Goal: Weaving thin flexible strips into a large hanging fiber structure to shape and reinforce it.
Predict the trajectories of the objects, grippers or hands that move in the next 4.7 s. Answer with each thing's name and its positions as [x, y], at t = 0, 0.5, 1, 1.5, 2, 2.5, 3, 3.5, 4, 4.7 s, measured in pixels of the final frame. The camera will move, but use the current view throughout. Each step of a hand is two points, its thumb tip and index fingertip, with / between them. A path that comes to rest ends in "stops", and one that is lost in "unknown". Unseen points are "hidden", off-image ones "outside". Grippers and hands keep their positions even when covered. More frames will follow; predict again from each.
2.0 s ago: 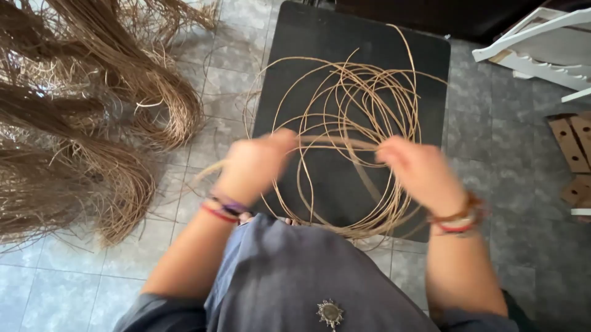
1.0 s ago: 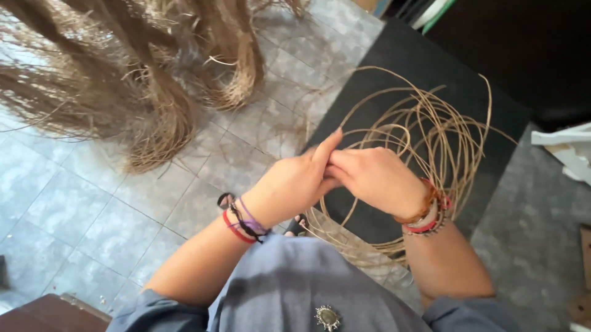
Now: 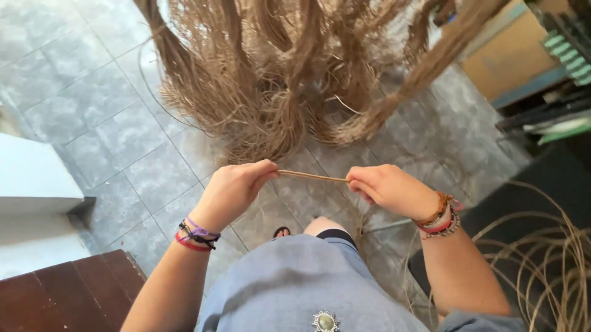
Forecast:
thin tan fiber strip: [312, 176] [289, 106] outside outside [287, 36] [283, 16] [278, 12] [286, 18] [287, 31] [276, 15]
left hand: [273, 175]/[272, 175] [253, 107]/[252, 111] [278, 55]/[277, 40] [274, 21]/outside [289, 80]/[282, 86] outside [214, 18]/[216, 22] [260, 0]/outside [257, 32]/[257, 19] [252, 37]/outside
right hand: [352, 180]/[356, 192] [330, 105]/[330, 112] outside outside [290, 43]/[278, 30] [300, 16]/[293, 12] [296, 34]/[290, 44] [293, 38]/[288, 48] [289, 38]/[284, 48] [278, 33]/[262, 27]

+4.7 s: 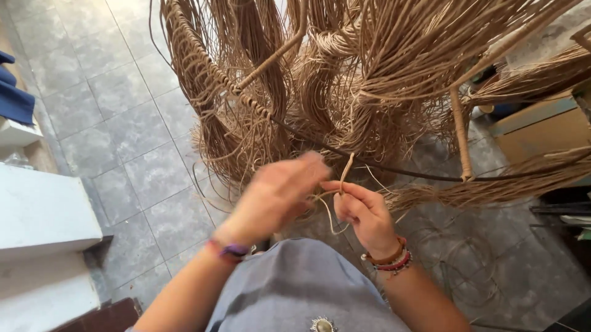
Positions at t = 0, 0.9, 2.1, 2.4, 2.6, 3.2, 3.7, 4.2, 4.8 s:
thin tan fiber strip: [344, 177] [338, 170] [303, 157] [275, 129] [276, 127] hidden hidden hidden hidden
left hand: [317, 200]/[326, 170] [294, 72]/[303, 113] [294, 175]/[286, 196] [267, 154]/[285, 153] [257, 183]/[284, 171] outside outside outside outside
right hand: [343, 196]/[327, 186] [348, 202]/[335, 196] [338, 164]/[349, 163] [350, 160]/[355, 158] [351, 183]/[356, 155] outside outside outside outside

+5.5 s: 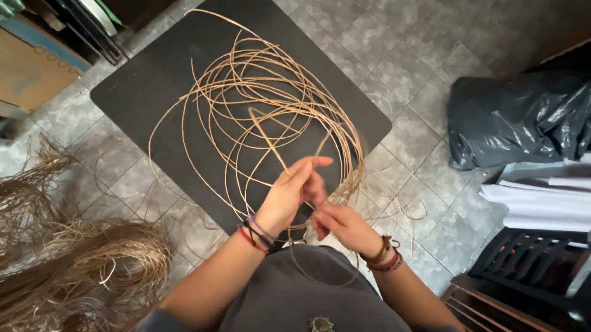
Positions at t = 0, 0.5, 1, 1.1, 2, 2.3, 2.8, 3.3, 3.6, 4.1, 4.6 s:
thin tan fiber strip: [305, 194] [314, 206] [385, 260] [386, 242] [325, 298] [329, 329] outside outside outside outside outside
left hand: [309, 165]/[328, 160] [330, 185]/[351, 183] [391, 307]/[385, 317] [401, 331]/[393, 283] outside/[359, 330] outside outside outside outside outside outside
right hand: [314, 215]/[315, 231] [318, 236]/[313, 246] [406, 257]/[389, 271] [401, 273]/[400, 298] outside outside outside outside outside outside outside

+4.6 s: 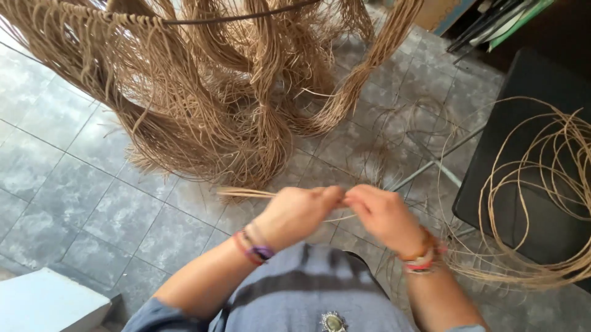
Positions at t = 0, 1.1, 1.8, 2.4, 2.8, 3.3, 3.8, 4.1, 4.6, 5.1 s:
thin tan fiber strip: [340, 197] [281, 92] [255, 83] [266, 90] [267, 85] [276, 76] [224, 14] [265, 29] [275, 40] [271, 35]
left hand: [334, 206]/[334, 198] [292, 99]/[276, 60] [225, 107]/[227, 112] [253, 90]/[259, 105] [246, 83]/[252, 97] [255, 81]/[263, 92] [253, 68]/[245, 32] [261, 47]/[260, 52] [275, 33]/[272, 42] [252, 49]/[258, 40]
right hand: [353, 198]/[345, 204] [280, 92]/[297, 94] [288, 61]/[300, 68] [280, 86]/[275, 88] [284, 87]/[292, 91] [298, 72]/[304, 78] [258, 9]/[256, 5] [270, 29]/outside [286, 73]/[293, 71] [281, 58]/[279, 70]

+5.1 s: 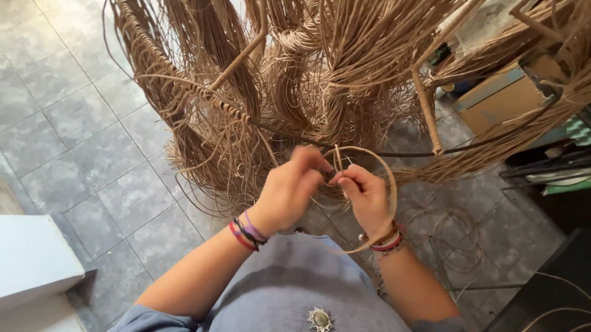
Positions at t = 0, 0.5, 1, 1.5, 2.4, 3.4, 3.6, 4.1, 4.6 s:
thin tan fiber strip: [340, 159] [331, 163] [336, 164] [325, 170] [328, 169] [319, 165] [325, 168] [316, 159] [310, 147]
left hand: [318, 173]/[327, 164] [297, 201]/[295, 179] [330, 157]/[328, 154] [291, 169]/[292, 165] [333, 172]/[326, 157] [250, 174]/[247, 177] [251, 173]/[265, 165] [289, 99]/[292, 137] [265, 62]/[272, 95]
right hand: [340, 177]/[334, 182] [337, 175]/[332, 184] [337, 176]/[330, 188] [326, 182]/[319, 186] [329, 177]/[327, 191] [325, 183]/[315, 188] [323, 181]/[312, 185] [328, 168]/[328, 169] [317, 180]/[309, 185]

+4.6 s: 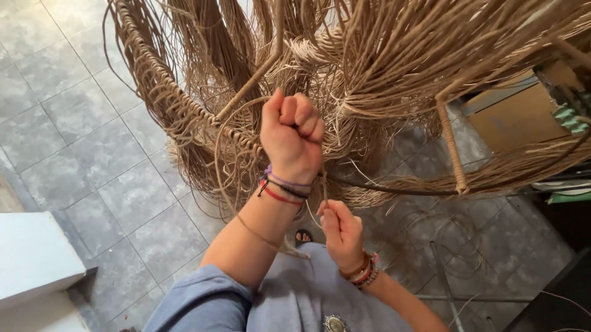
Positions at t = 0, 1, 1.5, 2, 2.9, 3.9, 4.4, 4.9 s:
thin tan fiber strip: [323, 180] [282, 190] [301, 182] hidden hidden hidden hidden hidden
left hand: [280, 93]/[286, 129] [266, 199]/[262, 230] [288, 242]/[312, 224] outside outside outside outside outside
right hand: [329, 211]/[320, 215] [324, 186]/[335, 184] [356, 265]/[365, 237] outside outside outside outside outside

